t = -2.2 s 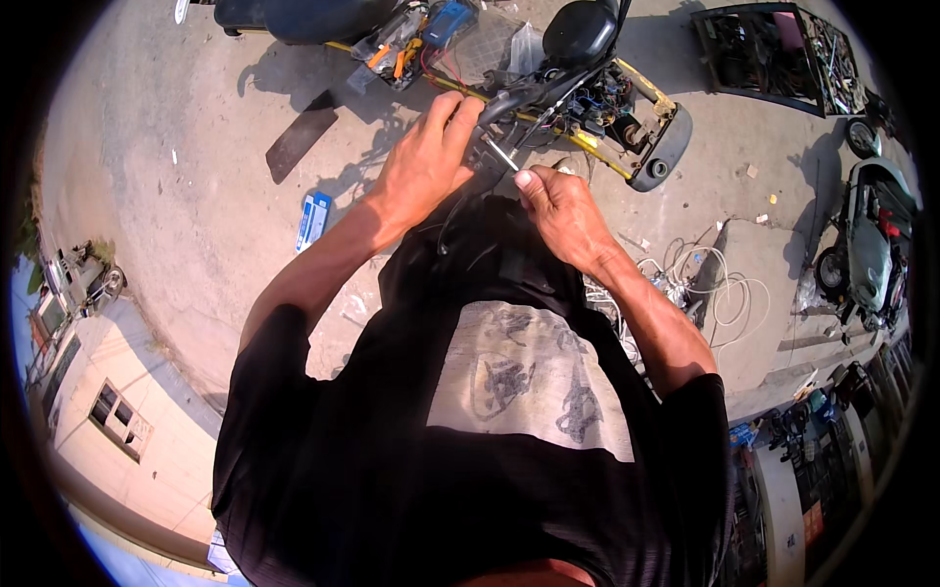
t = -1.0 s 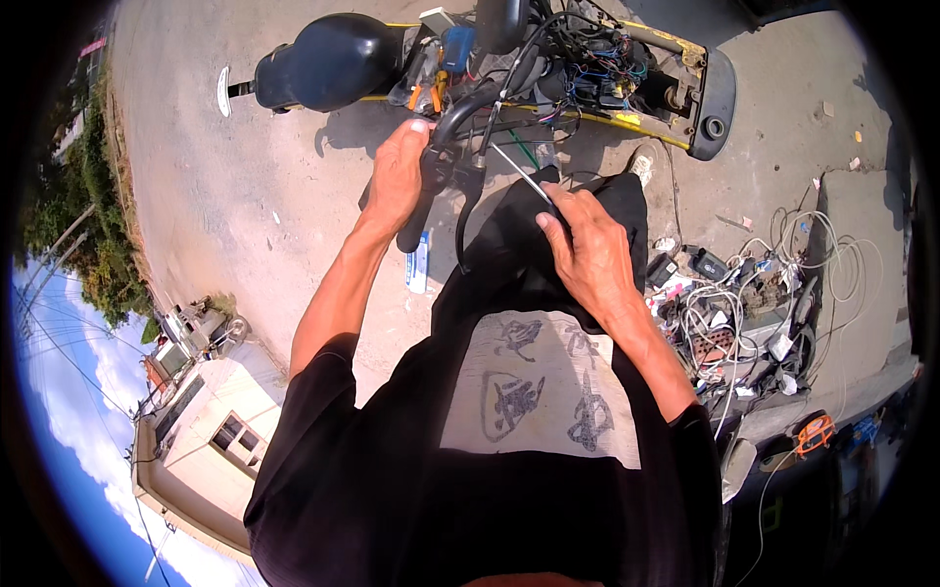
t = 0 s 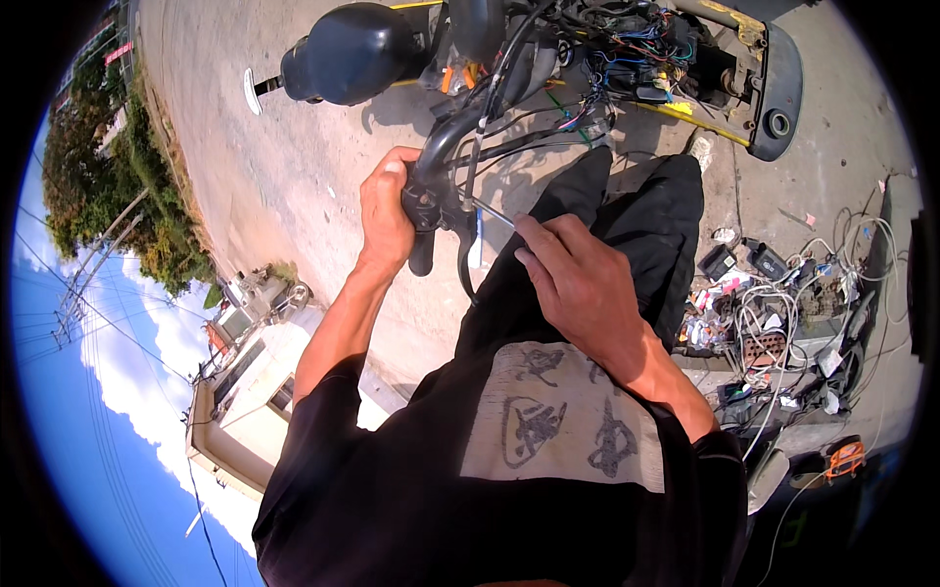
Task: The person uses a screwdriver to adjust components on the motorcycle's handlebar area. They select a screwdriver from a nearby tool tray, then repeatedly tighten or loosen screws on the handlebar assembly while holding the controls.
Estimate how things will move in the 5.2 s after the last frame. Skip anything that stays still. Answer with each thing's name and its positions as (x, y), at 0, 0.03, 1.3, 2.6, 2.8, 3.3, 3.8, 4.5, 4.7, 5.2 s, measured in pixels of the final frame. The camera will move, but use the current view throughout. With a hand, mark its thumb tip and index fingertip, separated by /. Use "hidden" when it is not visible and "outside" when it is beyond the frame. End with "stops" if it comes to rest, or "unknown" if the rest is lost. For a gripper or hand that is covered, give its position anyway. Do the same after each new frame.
black-handled screwdriver: (517, 226) (517, 227) (519, 196) (561, 203) (555, 219) (535, 223) (529, 227) (526, 227) (527, 222) (528, 212)
left hand: (394, 160)/(432, 164) (395, 161)/(433, 165) (446, 219)/(461, 166) (447, 182)/(472, 140) (452, 180)/(467, 142) (436, 183)/(458, 150) (434, 187)/(457, 151) stops
right hand: (529, 254)/(525, 224) (531, 255)/(528, 224) (480, 251)/(517, 188) (586, 241)/(567, 201) (570, 248)/(563, 217) (546, 244)/(544, 221) (540, 245)/(539, 228) (541, 252)/(537, 224) (533, 239)/(551, 235) (528, 224)/(565, 258)

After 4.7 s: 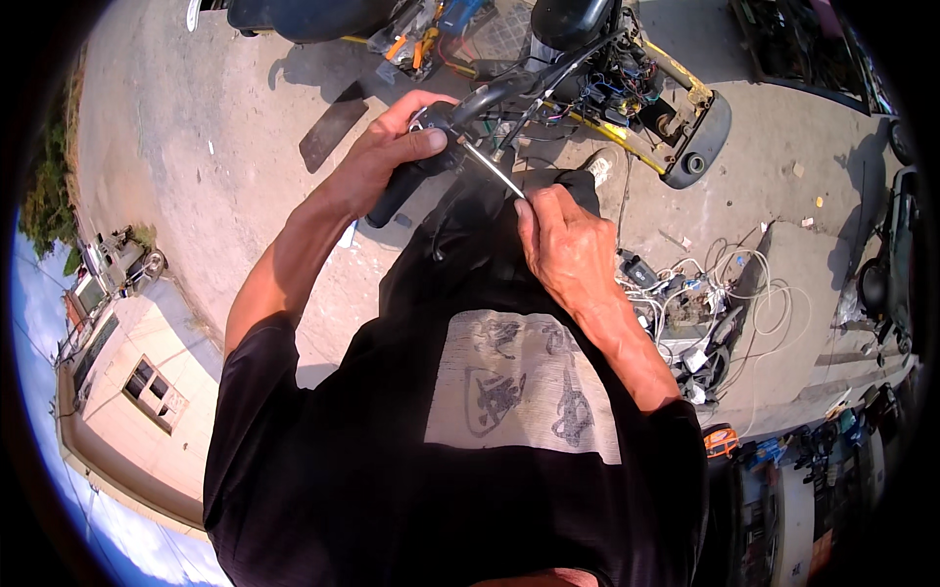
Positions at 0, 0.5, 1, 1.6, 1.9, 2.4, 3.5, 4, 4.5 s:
black-handled screwdriver: (515, 191) (514, 182) (553, 193) (506, 186) (501, 189) (504, 196) (509, 199) (505, 195) (501, 197)
left hand: (443, 138)/(456, 111) (451, 139)/(461, 110) (443, 161)/(454, 111) (393, 82)/(419, 105) (387, 87)/(418, 110) (395, 97)/(423, 120) (389, 106)/(422, 129) (395, 102)/(423, 122) (384, 100)/(410, 118)
right hand: (519, 207)/(535, 206) (520, 192)/(535, 230) (557, 222)/(565, 196) (509, 220)/(515, 187) (507, 224)/(513, 187) (511, 230)/(519, 189) (525, 215)/(511, 197) (515, 217)/(510, 207) (510, 220)/(502, 206)

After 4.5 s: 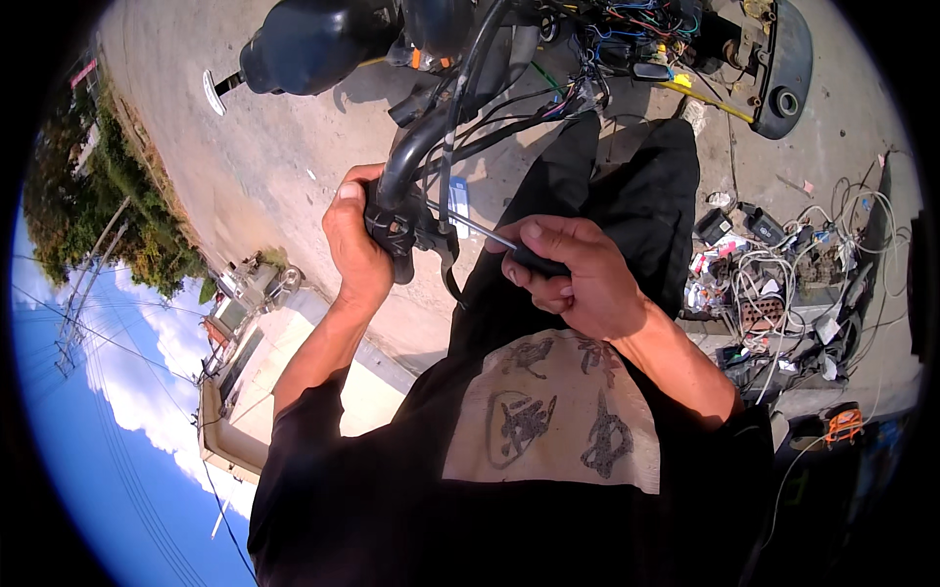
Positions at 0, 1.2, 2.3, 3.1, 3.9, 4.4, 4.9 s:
black-handled screwdriver: (504, 244) (508, 237) (501, 233) (536, 221) (498, 237) (496, 243) (512, 226)
left hand: (347, 185)/(395, 177) (357, 182)/(396, 178) (357, 179)/(395, 180) (380, 166)/(422, 172) (381, 163)/(426, 166) (388, 161)/(433, 163) (404, 155)/(445, 155)
right hand: (517, 271)/(511, 251) (512, 251)/(504, 228) (498, 243)/(519, 242) (549, 248)/(546, 234) (526, 259)/(513, 234) (501, 256)/(538, 270) (516, 236)/(557, 270)

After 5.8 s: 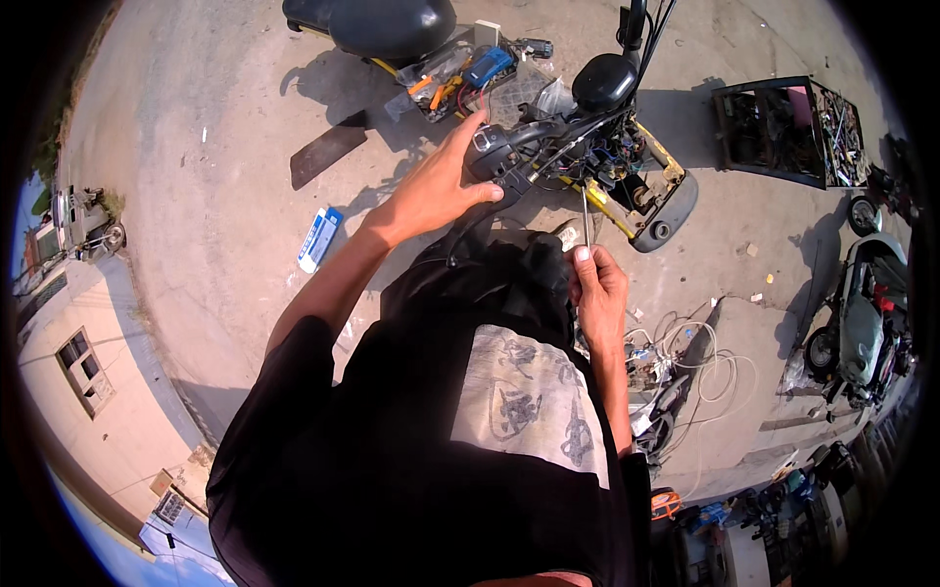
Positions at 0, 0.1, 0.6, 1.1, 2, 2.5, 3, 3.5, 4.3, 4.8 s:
black-handled screwdriver: (586, 239) (586, 239) (583, 217) (342, 392) (474, 374) (580, 211) (556, 239) (546, 236) (539, 226) (586, 233)
left hand: (499, 191)/(481, 113) (495, 190)/(477, 116) (495, 183)/(476, 120) (493, 182)/(476, 125) (481, 185)/(466, 118) (472, 192)/(464, 123) (482, 194)/(471, 124) (471, 187)/(456, 124) (482, 168)/(489, 127) (465, 155)/(478, 122)
right hand: (580, 246)/(567, 262) (577, 248)/(564, 260) (574, 233)/(566, 211) (360, 520)/(379, 349) (474, 492)/(496, 337) (580, 256)/(581, 207) (556, 265)/(564, 234) (548, 263)/(550, 231) (540, 247)/(538, 222) (585, 247)/(575, 230)

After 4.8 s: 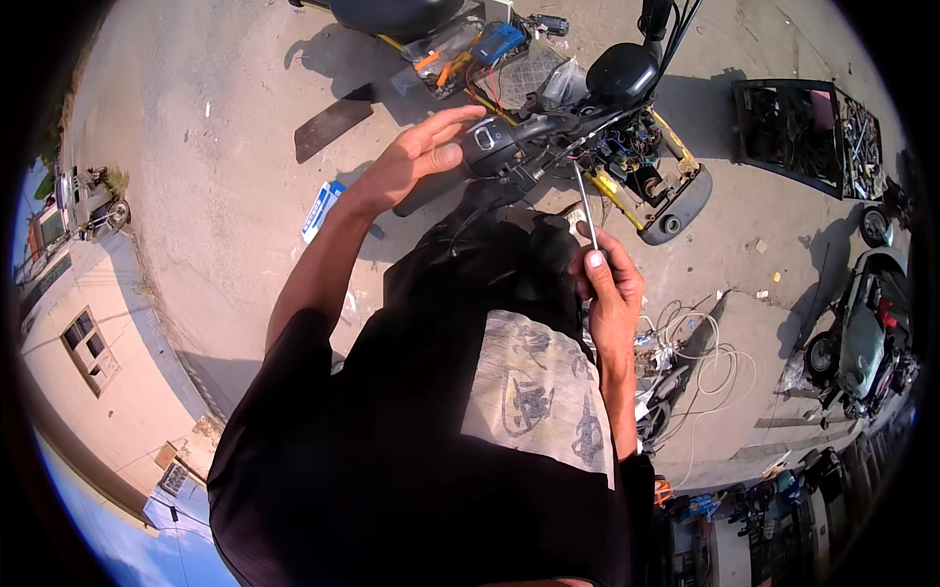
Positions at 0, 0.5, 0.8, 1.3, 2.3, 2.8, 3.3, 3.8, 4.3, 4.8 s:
black-handled screwdriver: (592, 235) (590, 210) (572, 216) (569, 214) (552, 205) (553, 202) (547, 207) (532, 208) (533, 201) (538, 192)
left hand: (464, 151)/(482, 111) (502, 187)/(489, 110) (515, 181)/(503, 114) (513, 175)/(502, 104) (492, 143)/(500, 113) (490, 145)/(498, 117) (484, 147)/(492, 116) (482, 141)/(491, 120) (484, 139)/(493, 121) (488, 133)/(499, 118)
right hand: (589, 250)/(580, 229) (573, 223)/(575, 223) (555, 229)/(562, 210) (562, 226)/(564, 202) (553, 222)/(544, 202) (555, 216)/(541, 201) (544, 226)/(545, 196) (545, 212)/(518, 212) (534, 216)/(533, 196) (541, 211)/(546, 182)

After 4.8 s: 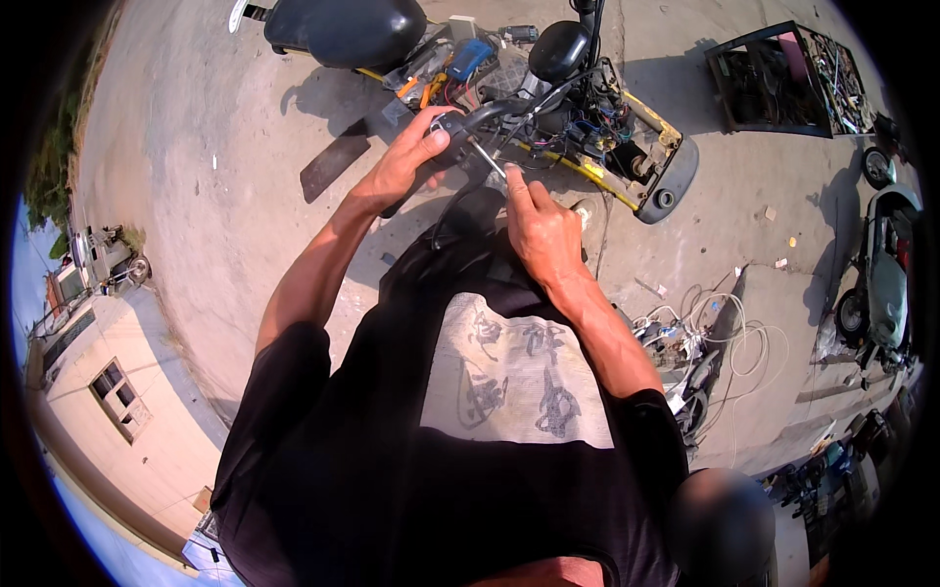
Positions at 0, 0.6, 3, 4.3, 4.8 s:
black-handled screwdriver: (508, 179) (505, 179) (513, 191) (521, 196) (536, 164)
left hand: (449, 131)/(462, 119) (444, 129)/(458, 117) (441, 131)/(456, 119) (437, 131)/(446, 111) (432, 96)/(456, 101)
right hand: (514, 196)/(514, 168) (509, 207)/(510, 174) (513, 205)/(502, 178) (534, 216)/(530, 199) (547, 175)/(558, 172)

